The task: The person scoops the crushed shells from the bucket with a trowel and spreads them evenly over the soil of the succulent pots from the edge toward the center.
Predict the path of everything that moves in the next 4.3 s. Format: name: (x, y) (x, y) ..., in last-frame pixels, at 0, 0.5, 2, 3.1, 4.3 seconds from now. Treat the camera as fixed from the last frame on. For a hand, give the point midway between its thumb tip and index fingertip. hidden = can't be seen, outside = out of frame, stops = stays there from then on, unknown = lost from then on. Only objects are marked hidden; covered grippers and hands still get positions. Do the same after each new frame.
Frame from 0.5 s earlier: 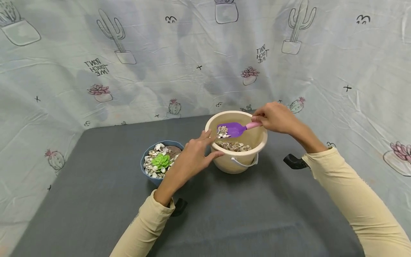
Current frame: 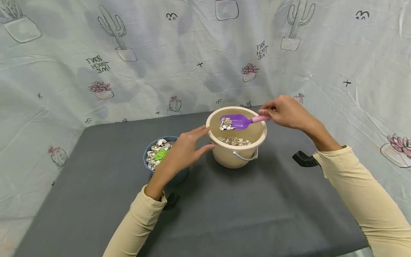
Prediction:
purple trowel with pink handle: (243, 121) (204, 130) (239, 126) (232, 137) (242, 125)
left hand: (211, 137) (159, 147) (180, 151) (218, 144) (210, 143)
right hand: (260, 114) (217, 121) (248, 117) (242, 129) (257, 119)

